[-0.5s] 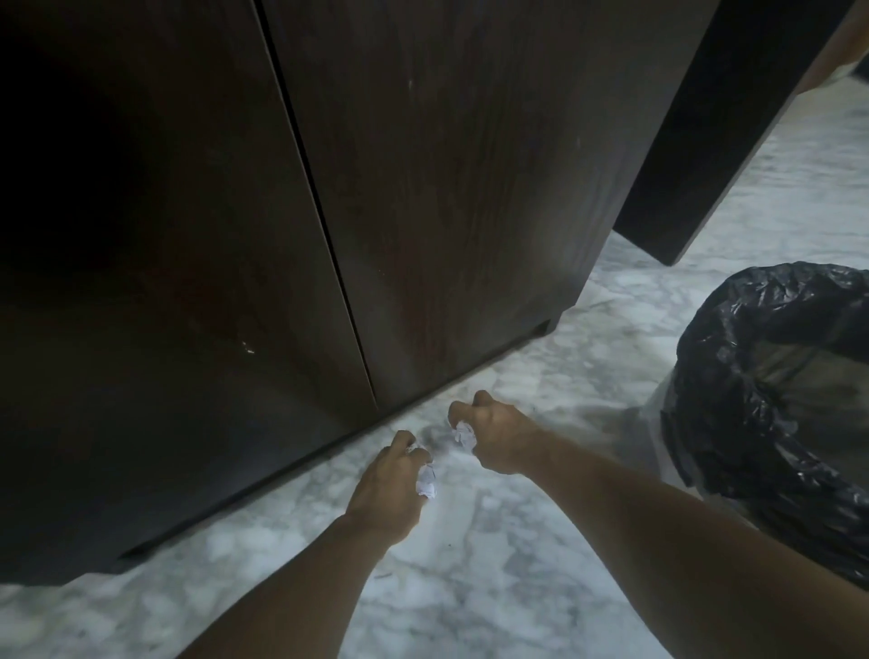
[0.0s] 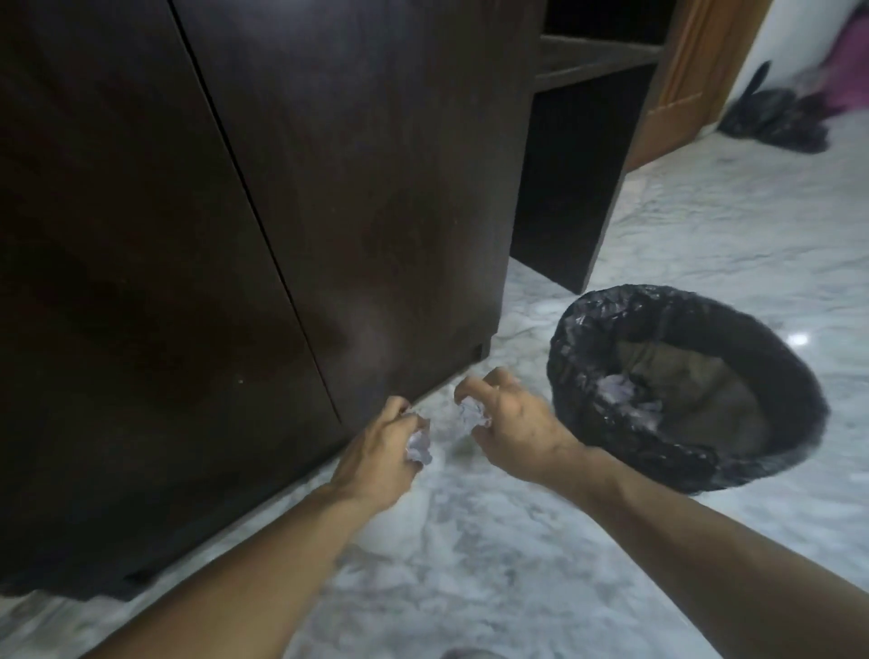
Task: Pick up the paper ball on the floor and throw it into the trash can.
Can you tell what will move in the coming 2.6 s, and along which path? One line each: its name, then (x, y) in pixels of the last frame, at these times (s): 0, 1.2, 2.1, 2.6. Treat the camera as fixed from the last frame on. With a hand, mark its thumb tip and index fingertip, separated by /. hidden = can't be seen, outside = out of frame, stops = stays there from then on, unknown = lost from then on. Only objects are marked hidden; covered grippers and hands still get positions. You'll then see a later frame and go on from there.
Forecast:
trash can with black liner: (686, 390) (617, 395) (592, 364) (571, 334)
left hand: (421, 456)/(425, 434) (693, 446)/(590, 353) (641, 381)/(561, 311) (601, 337)/(530, 281)
right hand: (481, 421)/(457, 396) (731, 443)/(802, 393) (675, 383)/(722, 363) (629, 327)/(647, 335)

